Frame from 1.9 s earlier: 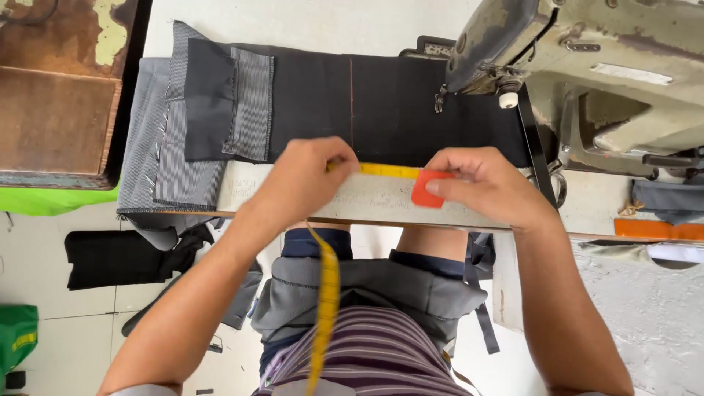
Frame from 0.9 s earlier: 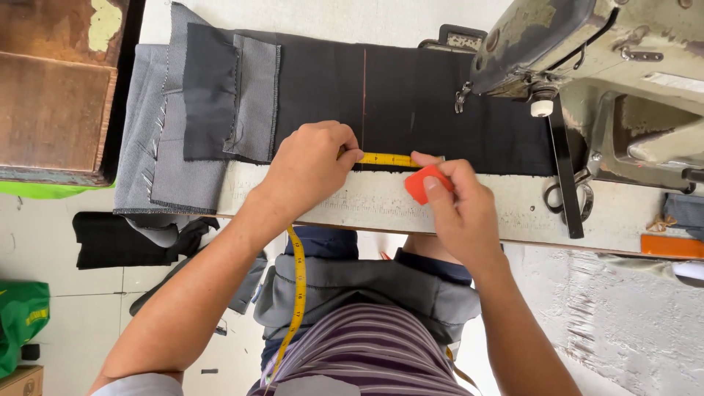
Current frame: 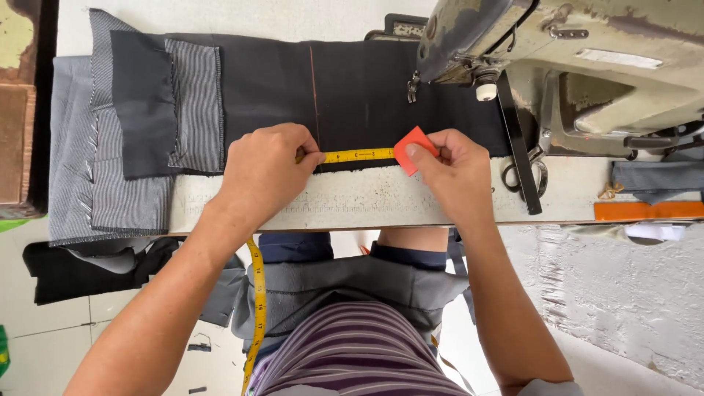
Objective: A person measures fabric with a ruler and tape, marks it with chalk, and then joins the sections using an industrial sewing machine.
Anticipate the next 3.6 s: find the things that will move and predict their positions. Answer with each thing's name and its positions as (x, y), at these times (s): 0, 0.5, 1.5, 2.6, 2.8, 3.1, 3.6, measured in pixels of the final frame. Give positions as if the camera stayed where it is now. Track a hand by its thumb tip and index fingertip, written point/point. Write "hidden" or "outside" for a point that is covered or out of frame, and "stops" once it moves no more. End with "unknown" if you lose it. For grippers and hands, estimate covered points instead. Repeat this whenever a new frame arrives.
yellow measuring tape: (347, 156) (352, 155) (328, 109) (336, 107) (298, 104) (302, 114) (296, 114)
red tailor's chalk: (415, 151) (426, 152) (443, 208) (383, 152) (384, 151) (422, 114) (412, 108)
black fabric panel with attached gray cloth: (310, 101) (310, 101) (304, 165) (308, 132) stops
left hand: (311, 156)/(311, 157) (312, 156)/(312, 157) (302, 99)/(295, 108) (315, 106)/(312, 98) (365, 135)/(390, 117) (371, 143)/(388, 123) (391, 169)/(392, 121)
right hand: (413, 149)/(417, 148) (424, 152)/(426, 153) (442, 210)/(441, 210) (380, 148)/(382, 134) (379, 147)/(384, 143) (425, 105)/(424, 113) (417, 108)/(427, 118)

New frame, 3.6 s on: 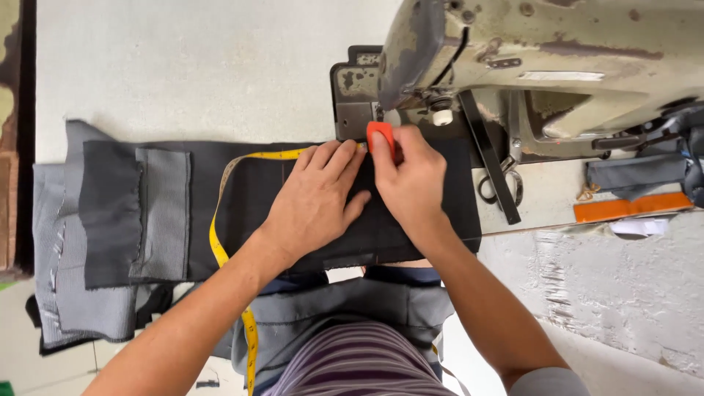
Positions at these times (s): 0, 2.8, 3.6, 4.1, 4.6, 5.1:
yellow measuring tape: (269, 155) (292, 278) stops
red tailor's chalk: (380, 139) (563, 192) stops
small gray fabric piece with blue edge: hidden outside (374, 189) (405, 202) (417, 219) (436, 223)
left hand: (366, 198)/(363, 153) (361, 195)/(359, 133) (338, 152)/(343, 160) (421, 180)/(428, 156) (395, 265)/(397, 281) (394, 215)/(423, 230)
right hand: (384, 139)/(396, 147) outside (409, 245)/(391, 235) (400, 213)/(390, 188) (425, 200)/(421, 177) (438, 262)/(432, 252)

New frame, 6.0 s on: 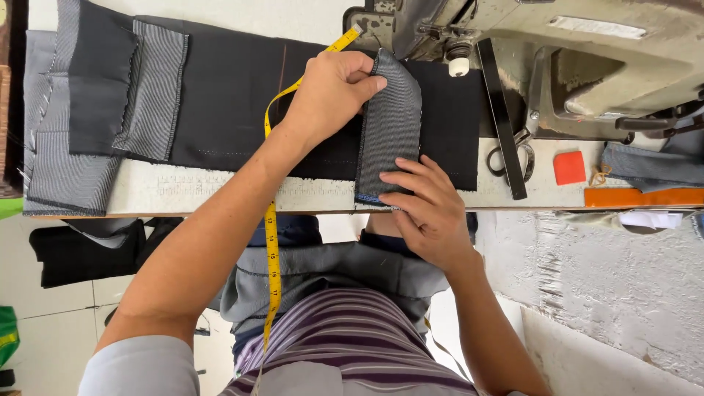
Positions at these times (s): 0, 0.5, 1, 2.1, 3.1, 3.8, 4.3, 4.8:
yellow measuring tape: (271, 215) (271, 215) (271, 215) (271, 215) (271, 215) (271, 215) (271, 215) (284, 179)
black fabric panel with attached gray cloth: (259, 105) (259, 105) (258, 97) (268, 114) (280, 115) (278, 119) (276, 117) (300, 133)
small gray fabric piece with blue edge: (391, 132) (381, 181) (410, 162) (402, 154) (413, 144) (414, 147) (415, 136) (420, 141)
left hand: (381, 81)/(346, 91) (374, 135)/(349, 140) (367, 133)/(364, 91) (392, 146)/(387, 102) (403, 134)/(396, 92) (402, 136)/(396, 91) (402, 130)/(398, 81) (279, 155)/(256, 138)
right hand: (395, 200)/(382, 201) (427, 217)/(419, 215) (423, 110)/(420, 102) (403, 134)/(405, 111) (412, 120)/(417, 91) (395, 83)/(397, 84) (502, 85)/(495, 88) (486, 164)/(484, 146)

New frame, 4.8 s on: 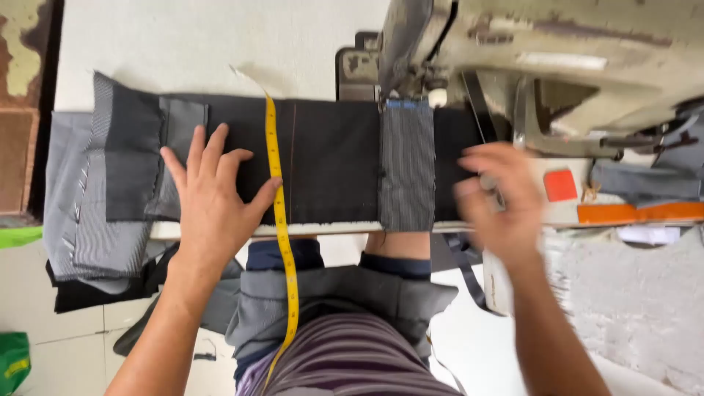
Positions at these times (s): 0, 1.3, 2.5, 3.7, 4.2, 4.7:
yellow measuring tape: (279, 204) (280, 301) stops
black fabric panel with attached gray cloth: (295, 163) (295, 163) (297, 133) (294, 40) (288, 35) (239, 30)
small gray fabric piece with blue edge: (407, 165) (408, 159) (407, 136) (381, 5) outside outside
left hand: (275, 182)/(254, 166) (386, 164)/(381, 167) (308, 161)/(288, 101) (314, 54)/outside (408, 59)/outside (374, 23)/outside
right hand: (471, 185)/(468, 168) (384, 229)/(385, 224) (366, 236)/(378, 207) (562, 92)/(559, 81) unknown

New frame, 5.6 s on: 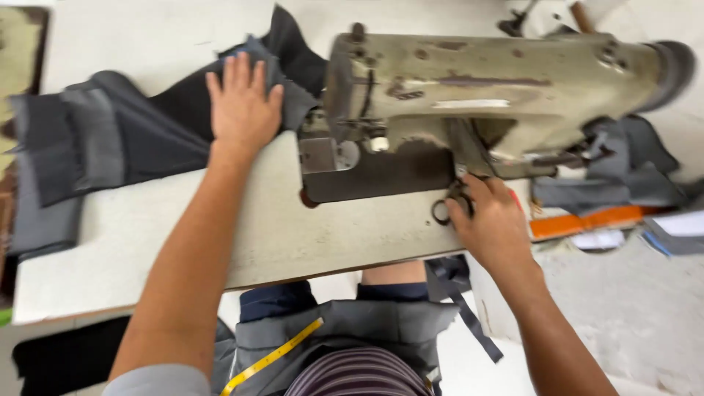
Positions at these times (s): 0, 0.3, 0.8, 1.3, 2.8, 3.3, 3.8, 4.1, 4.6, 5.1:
black fabric panel with attached gray cloth: (181, 126) (157, 126) (140, 152) (155, 223) (217, 174) (219, 156) (164, 162) (145, 186) stops
small gray fabric piece with blue edge: (284, 88) (254, 79) (235, 104) (274, 246) (329, 176) (329, 160) (279, 149) (267, 173) stops
metal scissors: (458, 189) (456, 179) (290, 197) (466, 187) (472, 172) (472, 172) (472, 172) (471, 167) (459, 178) (325, 213)
left hand: (280, 89)/(259, 64) (247, 79)/(234, 60) (213, 96)/(204, 78) (269, 253)/(275, 210) (349, 190)/(328, 125) (345, 172)/(329, 116) (300, 157)/(282, 101) (283, 189)/(262, 127) (280, 192)/(265, 142) (282, 194)/(280, 164)
right hand: (451, 204)/(464, 176) (450, 215)/(460, 180) (328, 198)/(297, 212) (464, 220)/(465, 183) (366, 150)/(392, 158) unknown

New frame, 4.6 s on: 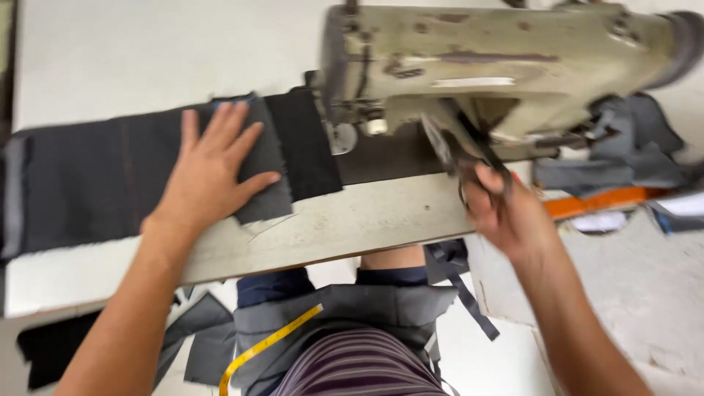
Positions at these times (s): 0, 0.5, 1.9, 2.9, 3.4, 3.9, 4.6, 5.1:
black fabric panel with attached gray cloth: (132, 176) (135, 177) (273, 66) (257, 185) (265, 210) (263, 220) (236, 198) (205, 197)
small gray fabric piece with blue edge: (262, 160) (260, 156) hidden hidden (300, 285) (315, 287) (263, 287) (221, 280)
metal scissors: (462, 163) (322, 201) (459, 157) stops
left hand: (275, 178)/(258, 125) (278, 180)/(275, 149) (316, 99)/(327, 62) (270, 14)/outside (227, 216)/(202, 208) (203, 237)/(203, 222) (176, 211)/(166, 193) (123, 189)/(115, 187)
right hand: (477, 168)/(465, 178) (343, 222)/(326, 197) (448, 193)/(455, 156) (289, 236)/(282, 205) (319, 222)/(328, 218) (330, 219)/(317, 194) (304, 185)/(294, 168) (290, 165)/(282, 170)

